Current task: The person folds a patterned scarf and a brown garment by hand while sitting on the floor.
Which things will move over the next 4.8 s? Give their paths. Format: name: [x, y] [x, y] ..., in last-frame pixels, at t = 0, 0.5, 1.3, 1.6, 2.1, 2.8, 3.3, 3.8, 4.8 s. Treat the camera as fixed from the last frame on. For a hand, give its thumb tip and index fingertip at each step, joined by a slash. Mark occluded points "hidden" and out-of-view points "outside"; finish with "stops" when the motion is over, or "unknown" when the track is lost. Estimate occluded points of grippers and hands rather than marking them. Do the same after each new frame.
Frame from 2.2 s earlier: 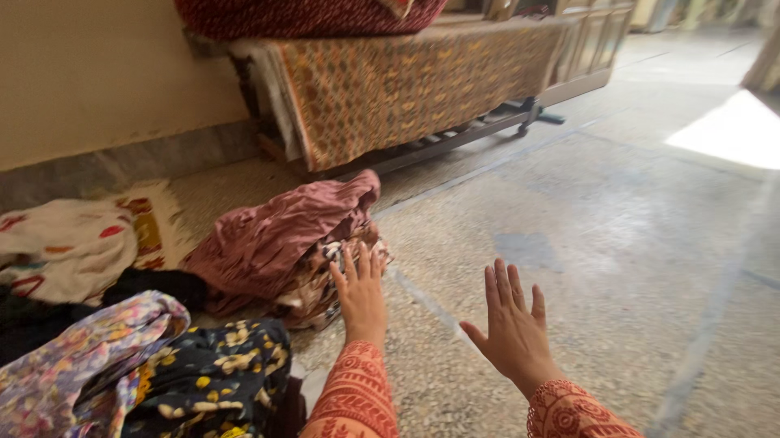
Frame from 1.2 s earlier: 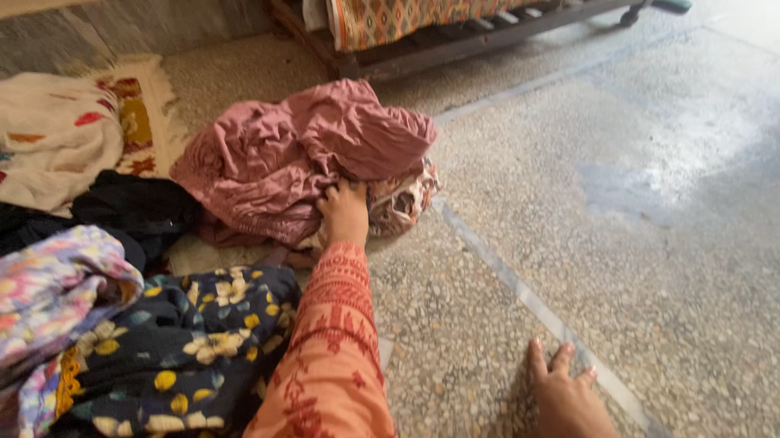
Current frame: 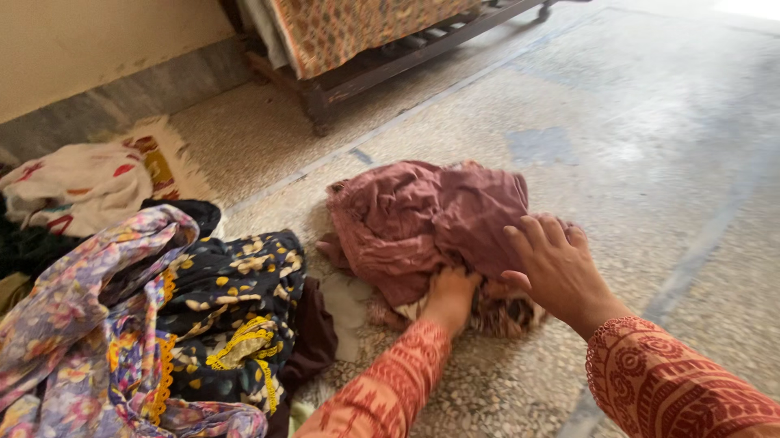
mauve-brown garment: [424, 223] [457, 226] outside outside outside outside outside outside outside
orange, cream and black patterned scarf: [487, 310] [524, 314] [466, 235] stops
left hand: [465, 288]/[476, 276] [520, 298]/[513, 278] outside/[743, 418] outside outside outside [722, 270]/[708, 264] [610, 358]/[626, 347] [627, 430]/[649, 415]
right hand: [502, 275]/[510, 223] [581, 217]/[581, 208] outside outside outside outside outside outside outside

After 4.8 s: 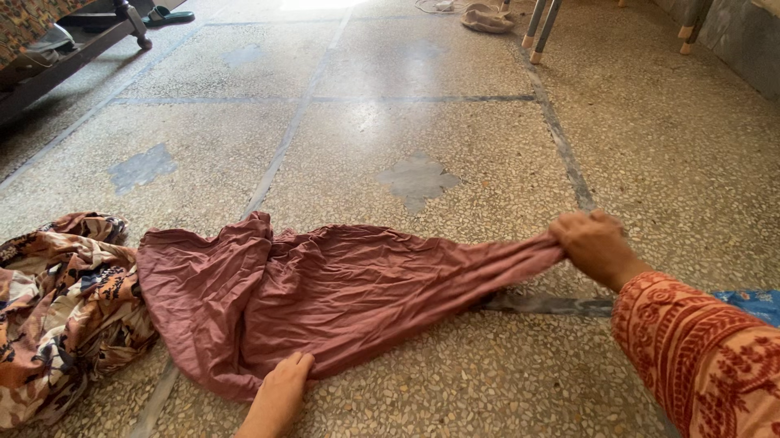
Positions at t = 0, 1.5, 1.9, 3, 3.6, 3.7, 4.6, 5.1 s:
mauve-brown garment: [323, 298] [328, 313] [317, 304] [272, 308] [296, 320] [297, 319] [312, 312] [353, 308]
left hand: [299, 380]/[310, 357] [275, 383]/[275, 360] [408, 324]/[414, 297] [413, 293]/[399, 274] [486, 357]/[472, 358] [472, 314]/[457, 312] [436, 244]/[435, 247] [360, 192]/[361, 201]
right hand: [557, 246]/[559, 238] [663, 303]/[668, 304] [639, 295]/[635, 281] [521, 259]/[517, 255] [497, 246]/[484, 251] [484, 258]/[475, 258] [489, 276]/[480, 257] [516, 299]/[508, 297]

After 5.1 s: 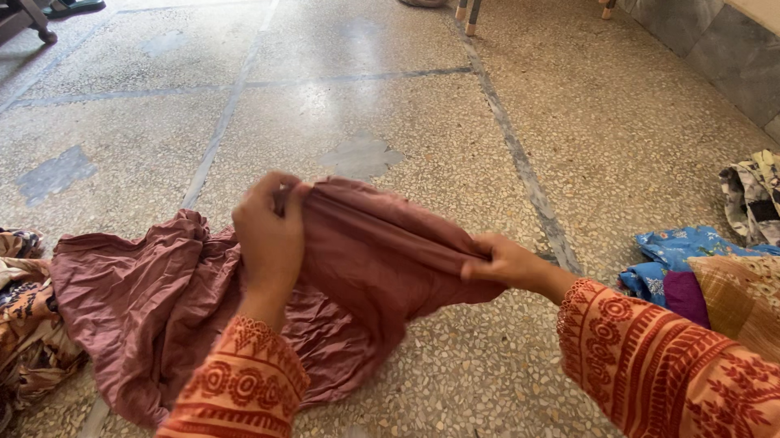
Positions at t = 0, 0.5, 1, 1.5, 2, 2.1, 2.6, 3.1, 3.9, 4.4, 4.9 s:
mauve-brown garment: [305, 298] [274, 293] [288, 290] [312, 317] [381, 300] [373, 301] [369, 318] [350, 319] [302, 277] [288, 259] [309, 265]
left hand: [299, 178]/[301, 188] [390, 226]/[385, 216] [298, 343]/[317, 324] [220, 306]/[221, 294] [362, 213]/[350, 197] [352, 203]/[342, 189] [321, 192]/[314, 184] [302, 173]/[313, 171] [174, 121]/[189, 143] [146, 86]/[168, 113] [184, 131]/[210, 151]
right hand: [467, 270]/[461, 270] [498, 252]/[501, 256] [534, 228]/[553, 220] [502, 217]/[507, 232] [343, 157]/[363, 172] [327, 146]/[341, 174] [349, 209]/[345, 201] [339, 217]/[347, 219] [457, 223]/[445, 214] [443, 184]/[447, 171] [447, 200]/[455, 185]

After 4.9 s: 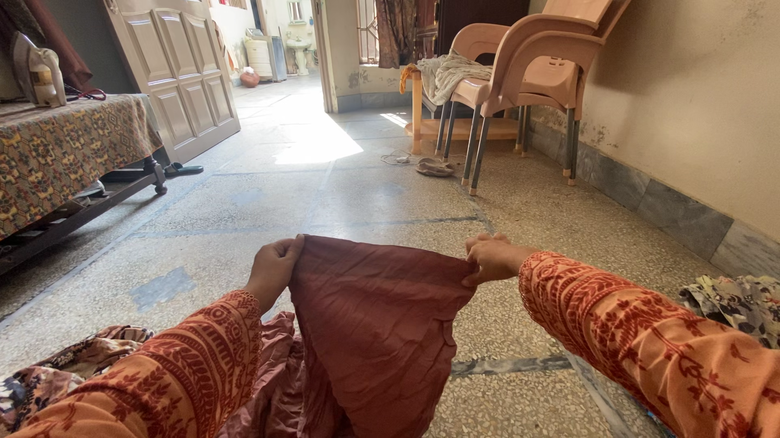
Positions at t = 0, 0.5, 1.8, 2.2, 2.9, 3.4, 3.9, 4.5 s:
mauve-brown garment: [366, 335] [373, 377] [348, 343] [378, 363] [360, 308] [402, 383] [400, 397] [384, 387]
left hand: [302, 238]/[308, 252] [372, 274]/[366, 267] [382, 373]/[377, 371] [357, 354]/[356, 346] [291, 222]/[291, 219] [294, 386]/[310, 369] [317, 378]/[303, 388] [349, 312]/[347, 321]
right hand: [465, 291]/[470, 282] [377, 271]/[366, 259] [420, 360]/[408, 341] [451, 351]/[441, 342] [482, 303]/[500, 301] outside [398, 323]/[411, 339] [395, 315]/[396, 314]

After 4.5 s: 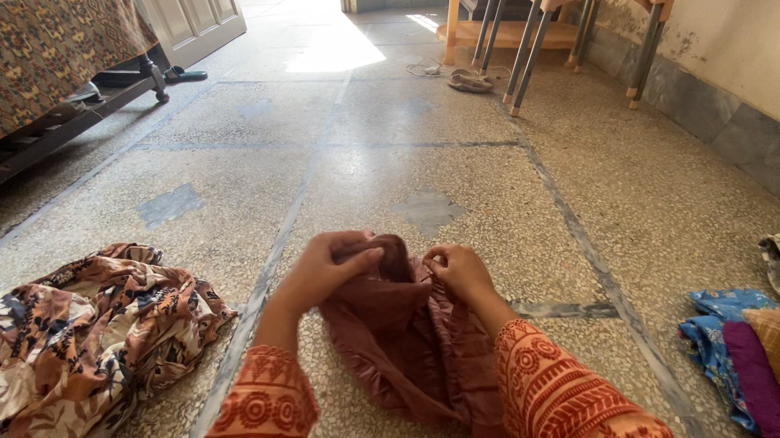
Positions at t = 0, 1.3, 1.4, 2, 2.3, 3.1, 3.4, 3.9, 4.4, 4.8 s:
mauve-brown garment: [414, 341] [414, 348] [419, 344] [425, 357] [426, 359] [492, 297] [493, 305] [537, 247] [499, 262] [464, 273]
left hand: [379, 259]/[375, 268] [400, 238]/[396, 237] [398, 229]/[393, 232] [425, 264]/[428, 256] [423, 263]/[430, 255] [375, 409]/[369, 399] [327, 314]/[324, 325] [282, 266]/[276, 257] [286, 232]/[290, 215] [271, 246]/[270, 248]
right hand: [425, 261]/[425, 259] [425, 278]/[422, 273] [431, 276]/[428, 273] [438, 264]/[436, 244] [437, 263]/[433, 250] [577, 148]/[574, 145] [652, 162]/[647, 160] [767, 88]/[758, 94] outside [675, 122]/[676, 119]

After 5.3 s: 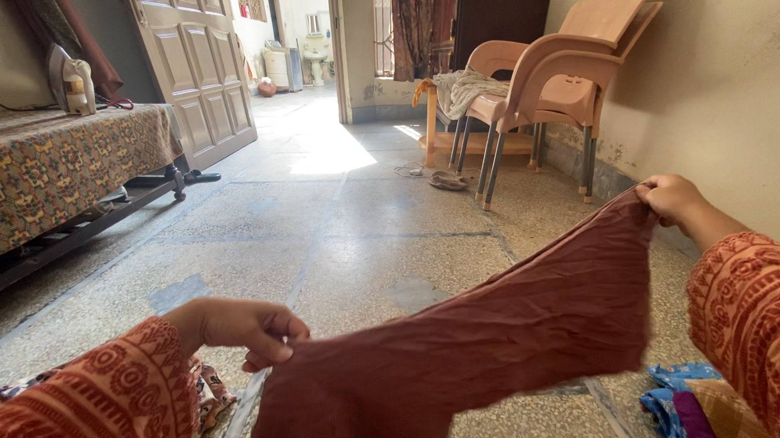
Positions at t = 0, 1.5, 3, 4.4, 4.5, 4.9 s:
mauve-brown garment: [487, 335] [410, 386] [405, 406] [399, 381] stops
left hand: [291, 355]/[286, 362] [336, 418]/[338, 402] [228, 435]/outside [331, 408]/[311, 382] stops
right hand: [636, 193]/[635, 199] [502, 408]/[491, 396] outside/[426, 426] [583, 435]/[577, 426] [607, 437]/[600, 429] [592, 413]/[594, 394]

